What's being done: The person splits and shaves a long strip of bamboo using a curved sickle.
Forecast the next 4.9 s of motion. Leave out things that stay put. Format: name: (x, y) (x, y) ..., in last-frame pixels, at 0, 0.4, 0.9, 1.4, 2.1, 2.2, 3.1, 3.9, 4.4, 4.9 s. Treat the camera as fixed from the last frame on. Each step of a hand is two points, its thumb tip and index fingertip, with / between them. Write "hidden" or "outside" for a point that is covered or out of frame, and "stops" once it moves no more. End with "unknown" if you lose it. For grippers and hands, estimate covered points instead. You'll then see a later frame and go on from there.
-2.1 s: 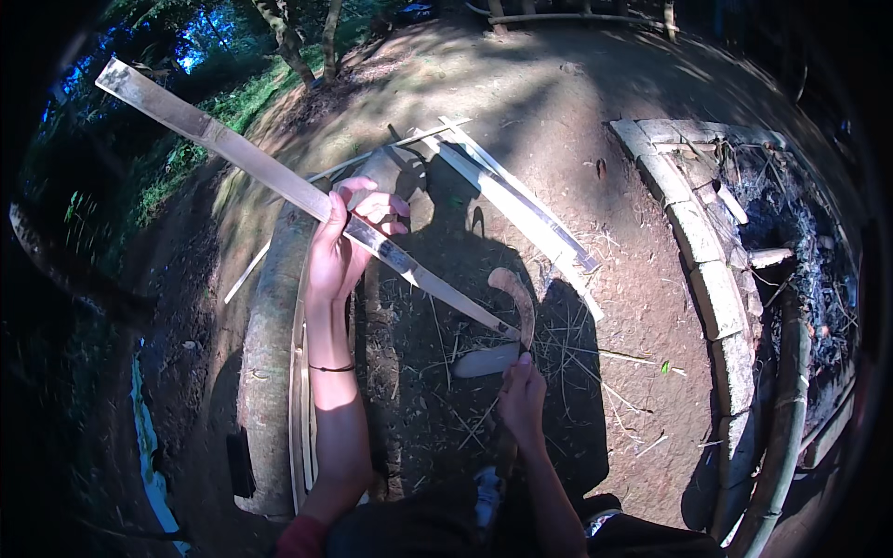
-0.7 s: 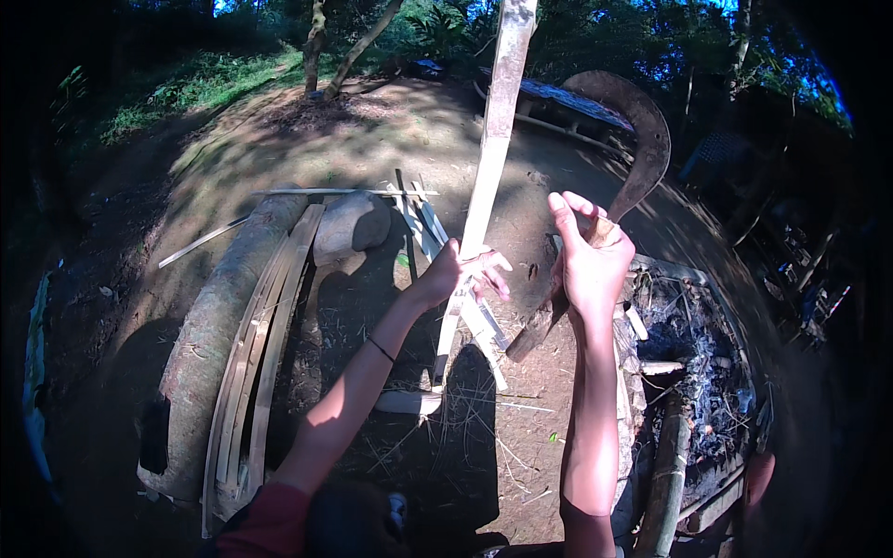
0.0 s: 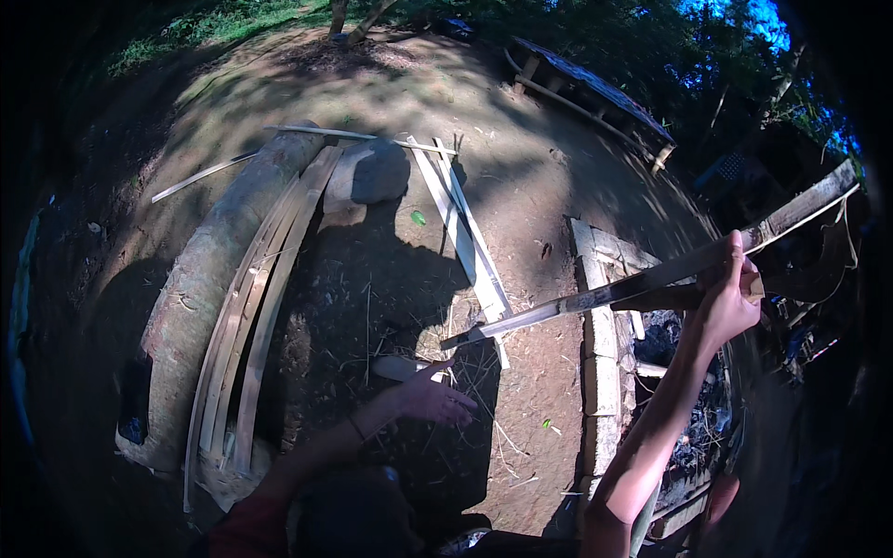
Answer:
long flat bamboo strip: (656, 276) (589, 306) (431, 276) (443, 240) (598, 232) (581, 239) (595, 250) (624, 289) (620, 283) (606, 291)
curved sickle with wooden handle: (746, 289) (702, 384) (533, 409) (486, 453) (572, 378) (575, 386) (560, 360) (529, 374) (503, 371) (484, 377)
left hand: (452, 365)/(472, 406) (426, 259)/(446, 255) (337, 161)/(360, 168) (374, 91)/(437, 124) (591, 96)/(601, 182) (563, 85)/(575, 177) (618, 134)/(609, 191) (664, 170)/(633, 223) (678, 154)/(634, 204) (673, 154)/(630, 205)
right hand: (736, 238)/(729, 251) (735, 357)/(728, 364) (561, 389)/(555, 394) (499, 433)/(491, 430) (572, 371)/(545, 389) (575, 380)/(547, 397) (553, 359)/(539, 363) (528, 370)/(508, 381) (497, 368)/(487, 372) (480, 379)/(469, 386)

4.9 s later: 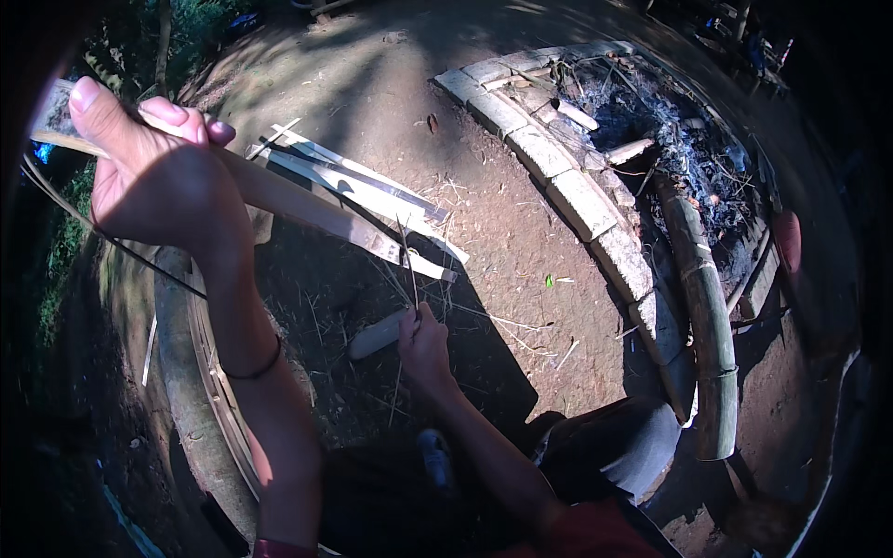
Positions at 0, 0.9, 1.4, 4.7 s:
long flat bamboo strip: (279, 195) (276, 193) (290, 193) (350, 154)
curved sickle with wooden handle: (416, 304) (451, 308) (460, 318) (439, 347)
left hand: (89, 92)/(179, 117) (79, 103)/(168, 127) (92, 94)/(174, 117) outside
right hand: (411, 311)/(411, 322) (446, 313)/(448, 323) (457, 322)/(459, 333) (437, 354)/(437, 365)

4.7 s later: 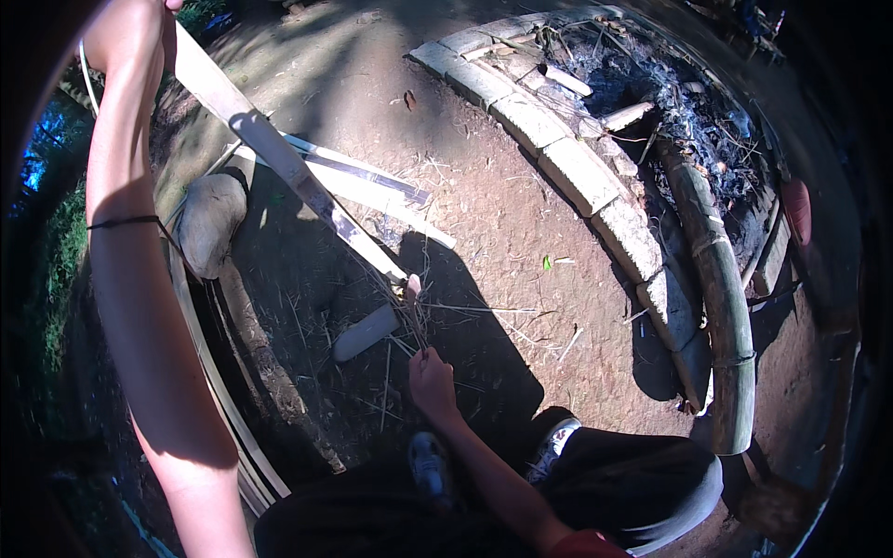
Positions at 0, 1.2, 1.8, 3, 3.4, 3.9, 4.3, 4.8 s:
long flat bamboo strip: (272, 146) (207, 156) (216, 165) (228, 158) (222, 148) (256, 148) (244, 145) (248, 155)
curved sickle with wooden handle: (423, 346) (480, 313) (461, 316) (400, 306) (372, 284) (392, 300) (374, 278) (359, 287)
right hand: (420, 354)/(422, 365) (482, 318)/(470, 344) (462, 308)/(443, 339) (392, 314)/(393, 336) (366, 296)/(367, 314) (375, 309)/(376, 333) (358, 294)/(359, 318) (356, 302)/(359, 318)

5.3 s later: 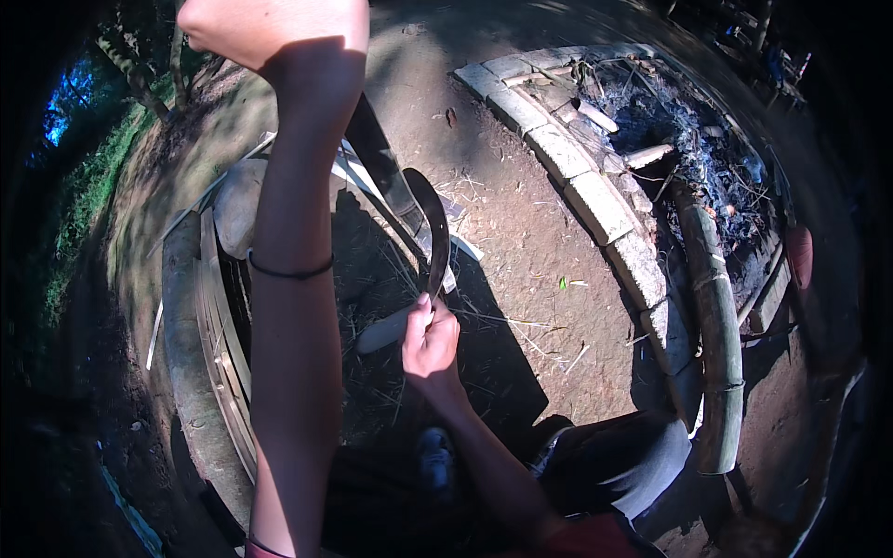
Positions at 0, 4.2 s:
long flat bamboo strip: (374, 153) (348, 140)
right hand: (417, 297)/(411, 312) (431, 307)/(429, 319)

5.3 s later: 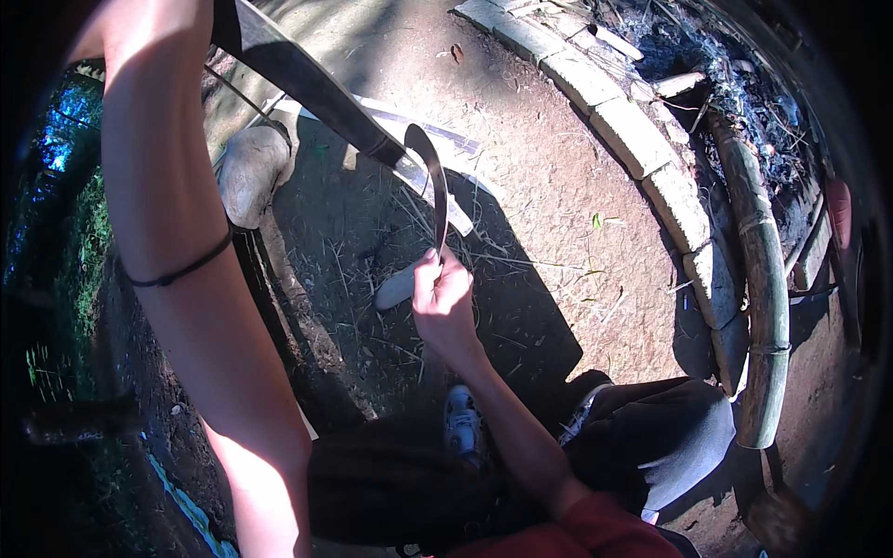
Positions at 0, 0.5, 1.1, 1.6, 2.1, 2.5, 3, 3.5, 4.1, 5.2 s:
long flat bamboo strip: hidden hidden (343, 87) (319, 84) (329, 76) (319, 74) (299, 78) (298, 77) (332, 70) (276, 110)
curved sickle with wooden handle: (440, 247) (447, 253) (489, 272) (468, 260) (472, 257) (475, 263) (458, 254) (449, 256) (482, 266) (451, 252)
right hand: (429, 253)/(427, 268) (437, 261)/(436, 273) (474, 269)/(471, 285) (459, 264)/(456, 278) (457, 264)/(455, 277) (461, 266)/(462, 278) (451, 260)/(452, 273) (444, 259)/(444, 274) (474, 266)/(474, 279) (445, 259)/(444, 272)

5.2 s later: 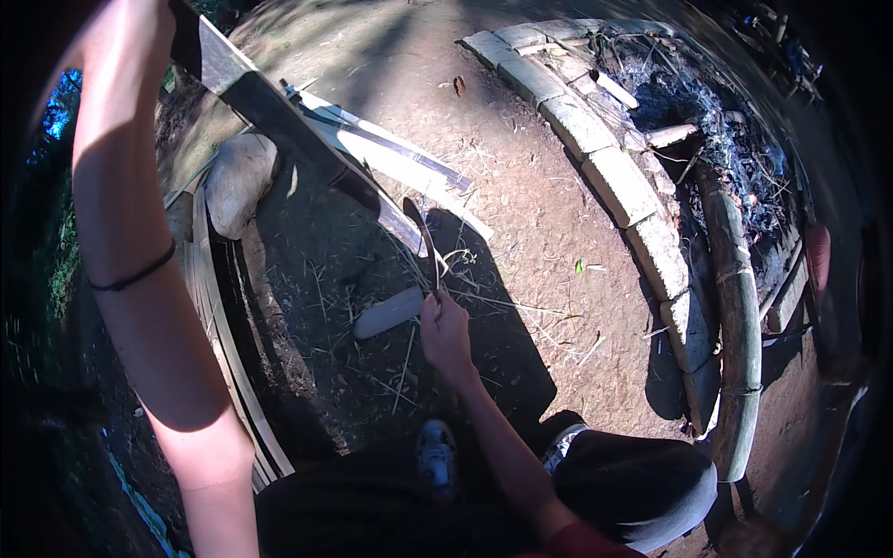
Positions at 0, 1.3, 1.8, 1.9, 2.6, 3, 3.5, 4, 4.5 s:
long flat bamboo strip: (286, 128) (245, 167) (200, 161) (181, 159) (84, 157) (150, 51) outside (158, 55) outside
curved sickle with wooden handle: (435, 290) (438, 337) (439, 341) (466, 326) (573, 208) hidden hidden hidden hidden
right hand: (428, 297)/(426, 309) (427, 350)/(432, 356) (434, 349)/(436, 363) (460, 329)/(460, 347) (540, 198)/(539, 217) unknown

